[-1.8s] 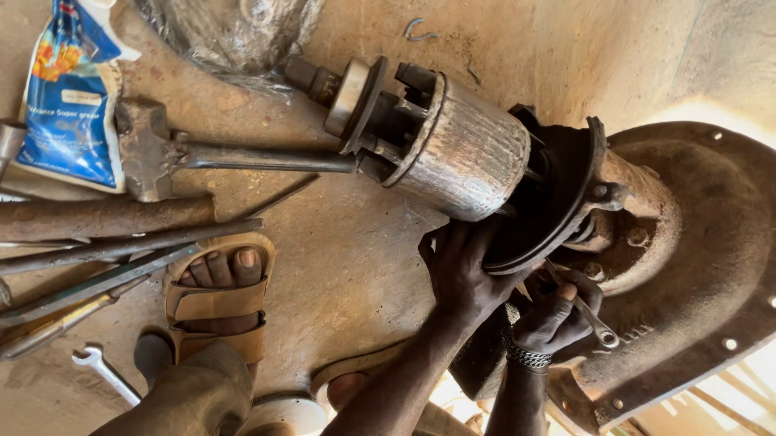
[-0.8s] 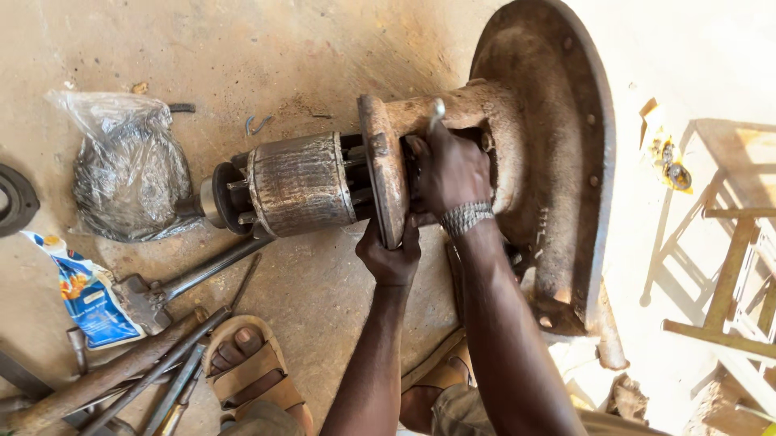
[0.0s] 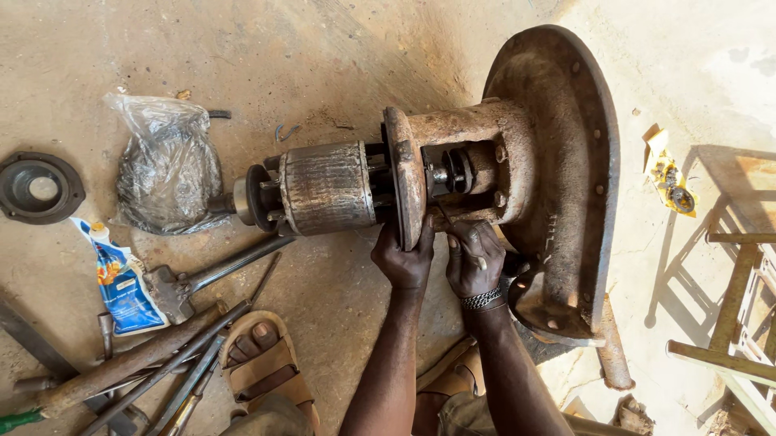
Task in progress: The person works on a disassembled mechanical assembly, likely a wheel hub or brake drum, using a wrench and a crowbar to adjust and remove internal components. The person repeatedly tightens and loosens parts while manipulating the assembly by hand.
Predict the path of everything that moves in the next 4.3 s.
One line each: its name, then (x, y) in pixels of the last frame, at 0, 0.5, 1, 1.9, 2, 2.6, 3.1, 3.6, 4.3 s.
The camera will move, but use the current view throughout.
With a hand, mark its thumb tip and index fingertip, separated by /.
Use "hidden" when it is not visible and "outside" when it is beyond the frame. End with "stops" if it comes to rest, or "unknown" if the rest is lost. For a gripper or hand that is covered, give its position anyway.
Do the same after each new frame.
long silver ring wrench: (456, 233) (464, 197) (473, 207) (467, 184) (469, 208) (446, 156) (461, 227) (454, 219) (455, 224)
right hand: (453, 230)/(452, 226) (455, 193)/(453, 190) (463, 205)/(464, 203) (460, 180)/(461, 177) (462, 205)/(463, 201) (443, 161)/(447, 170) (461, 225)/(461, 223) (452, 211)/(459, 204) (457, 225)/(459, 223)

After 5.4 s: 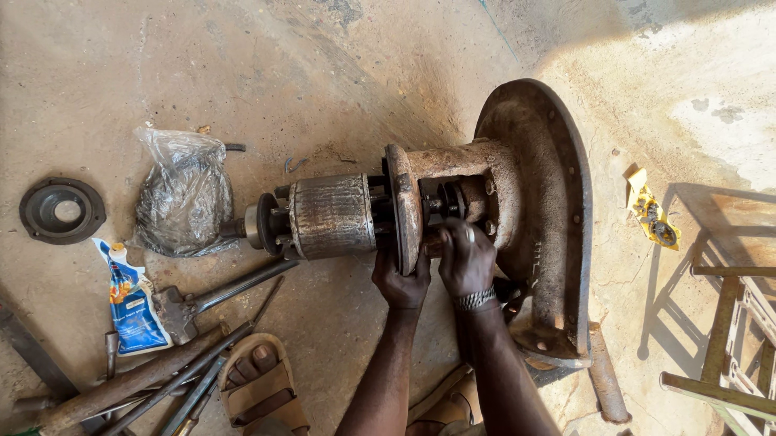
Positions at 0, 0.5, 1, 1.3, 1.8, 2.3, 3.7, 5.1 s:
long silver ring wrench: (453, 228) (466, 241) (457, 215) (466, 200) (451, 246) (470, 214) (444, 189) (455, 244)
right hand: (448, 225)/(447, 223) (463, 237)/(461, 235) (446, 212)/(445, 210) (463, 196)/(462, 198) (451, 248)/(452, 241) (466, 205)/(464, 207) (436, 194)/(435, 196) (453, 243)/(452, 236)

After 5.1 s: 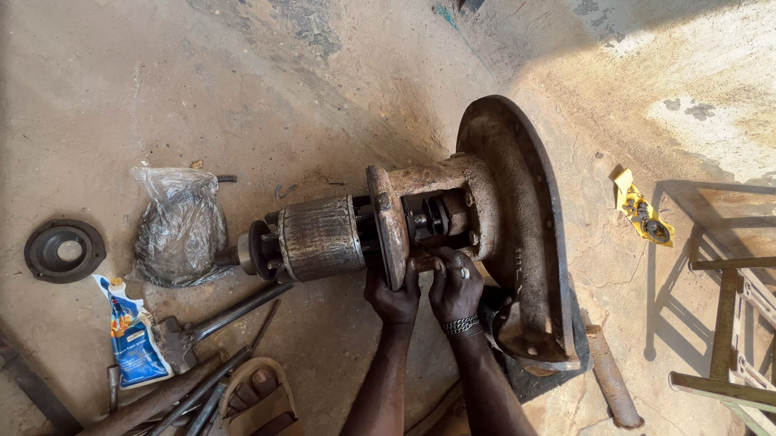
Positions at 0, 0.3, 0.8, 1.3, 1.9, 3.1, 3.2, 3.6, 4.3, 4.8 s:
long silver ring wrench: (443, 258) (427, 202) (443, 258) (437, 200) (440, 236) (435, 193) (452, 216) (442, 254) (447, 249) (427, 190)
right hand: (440, 257)/(439, 251) (422, 207)/(421, 203) (438, 256)/(439, 249) (427, 199)/(430, 205) (434, 235)/(431, 233) (429, 198)/(430, 202) (445, 214)/(445, 214) (437, 251)/(437, 249) (444, 248)/(445, 239) (418, 194)/(422, 202)

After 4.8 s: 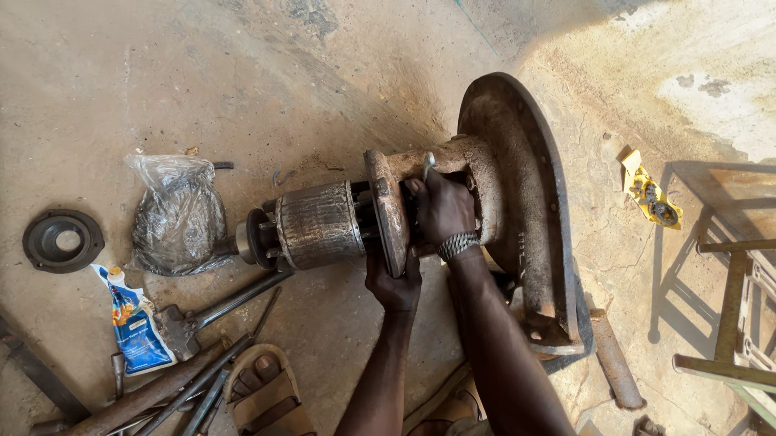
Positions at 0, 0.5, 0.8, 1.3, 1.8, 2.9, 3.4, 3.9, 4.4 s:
rusty pump housing with rotor: (430, 205) (431, 204) (431, 204) (429, 204) (407, 197) (430, 198) (418, 189) (406, 192) (407, 188)
long silver ring wrench: (427, 176) (445, 243) (439, 247) (441, 206) (443, 267) (500, 313) (443, 327) (414, 333) (414, 333)
left hand: (411, 246)/(390, 236) (412, 247)/(391, 236) (412, 246)/(394, 237) (410, 246)/(388, 235) (388, 234)/(373, 235) (353, 194)/(335, 157) (399, 229)/(372, 204) (384, 237)/(377, 234) (382, 225)/(354, 218)
right hand: (417, 179)/(422, 188) (442, 238)/(442, 234) (435, 240)/(436, 238) (435, 200)/(436, 210) (411, 251)/(409, 243) (468, 301)/(470, 301) (412, 314)/(416, 311) (452, 291)/(488, 292) (461, 271)/(486, 247)

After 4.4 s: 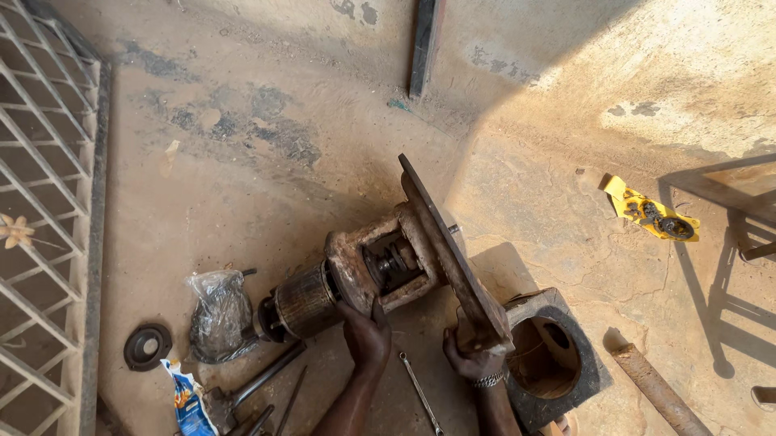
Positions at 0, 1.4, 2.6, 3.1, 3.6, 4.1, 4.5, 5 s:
rusty pump housing with rotor: (388, 263) (362, 245) (358, 235) (377, 258) (376, 243) (363, 226) (373, 233) (379, 273)
left hand: (377, 298)/(354, 297) (336, 222)/(321, 225) (326, 279)/(309, 278) (337, 274)/(337, 275) (339, 245)/(338, 257) (327, 208)/(330, 222) (337, 257)/(342, 261) (341, 287)/(341, 301)
right hand: (449, 327)/(465, 301) (355, 181)/(398, 159) (422, 267)/(443, 272) (434, 294)/(455, 315) (433, 253)/(451, 271) (405, 177)/(431, 189) (435, 259)/(454, 274) (440, 306)/(458, 315)

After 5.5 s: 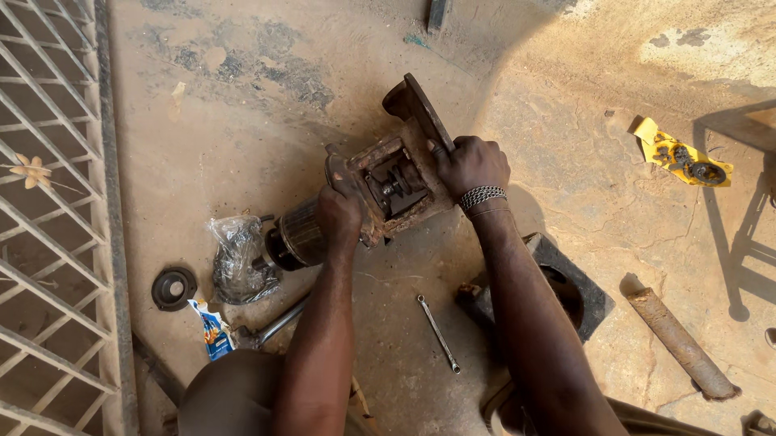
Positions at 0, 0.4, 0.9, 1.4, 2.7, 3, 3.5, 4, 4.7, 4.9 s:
rusty pump housing with rotor: (386, 188) (380, 181) (383, 187) (391, 188) (404, 190) (411, 190) (404, 189) (391, 189) (405, 190) (404, 190)
long silver ring wrench: (438, 333) (438, 333) (438, 333) (438, 333) (422, 224) (425, 228) (413, 232) (410, 209) (425, 231) (420, 238)
left hand: (339, 173)/(341, 189) (336, 170)/(347, 183) (344, 184)/(346, 199) (360, 207)/(351, 220) (393, 228)/(412, 197) (407, 221)/(414, 202) (397, 225)/(409, 203) (401, 168)/(409, 138) (382, 228)/(399, 196) (383, 230)/(403, 194)
right hand: (430, 142)/(452, 155) (442, 152)/(466, 174) (447, 191)/(472, 203) (452, 261)/(470, 252) (432, 241)/(423, 235) (436, 245)/(431, 240) (416, 248)/(416, 239) (405, 201)/(421, 224) (419, 226)/(417, 218) (414, 233)/(411, 225)

